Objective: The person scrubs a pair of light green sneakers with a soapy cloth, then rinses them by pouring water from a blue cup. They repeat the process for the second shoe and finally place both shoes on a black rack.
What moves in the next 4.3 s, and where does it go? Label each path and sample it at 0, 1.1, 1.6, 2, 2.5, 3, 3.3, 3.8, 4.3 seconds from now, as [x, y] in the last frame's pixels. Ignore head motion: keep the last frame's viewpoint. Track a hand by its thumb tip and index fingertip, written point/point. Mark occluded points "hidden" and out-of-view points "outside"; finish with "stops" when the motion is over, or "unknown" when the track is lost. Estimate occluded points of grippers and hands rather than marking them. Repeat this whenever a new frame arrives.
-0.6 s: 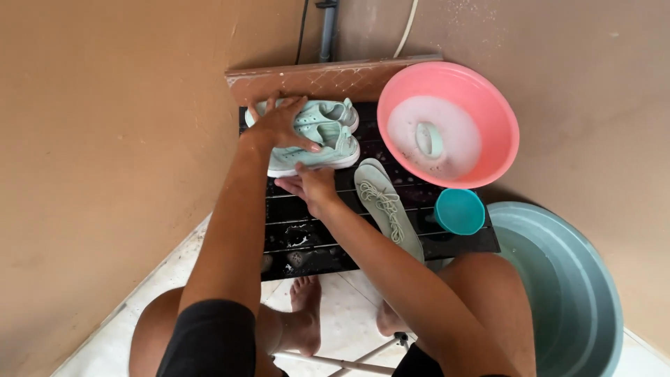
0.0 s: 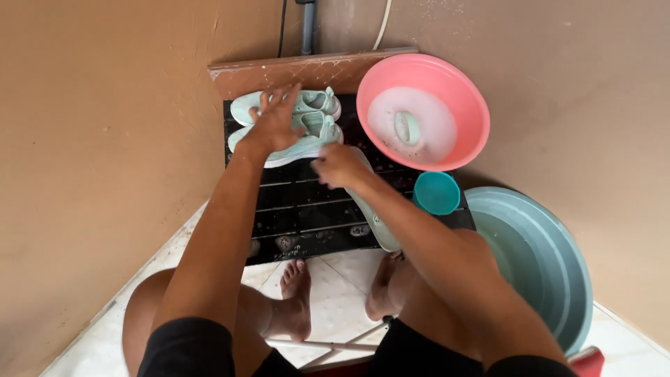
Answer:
bunch of pale green shoelaces: hidden [341, 206] [287, 139] [270, 126] [259, 133] stops
pale green insole: [375, 209] [375, 209] [375, 209] [375, 209] [333, 211] [331, 194] [323, 188] stops
teal plastic cup: [437, 194] [437, 194] [437, 194] [437, 194] [437, 194] [437, 194] [437, 194] [424, 189] [379, 203]
left hand: [304, 133]/[299, 86] [329, 207]/[325, 190] [279, 131]/[271, 133] [260, 123]/[255, 123] [302, 197]/[324, 170] [282, 167]/[283, 184] [303, 185]/[273, 170] [361, 215]/[353, 184] [344, 210]/[338, 179]
right hand: [313, 162]/[318, 166] [356, 208]/[358, 197] [294, 142]/[299, 144] [284, 132]/[288, 115] [338, 224]/[338, 189] [344, 196]/[332, 188] [334, 190]/[333, 170] [435, 187]/[438, 185] [399, 202]/[397, 190]

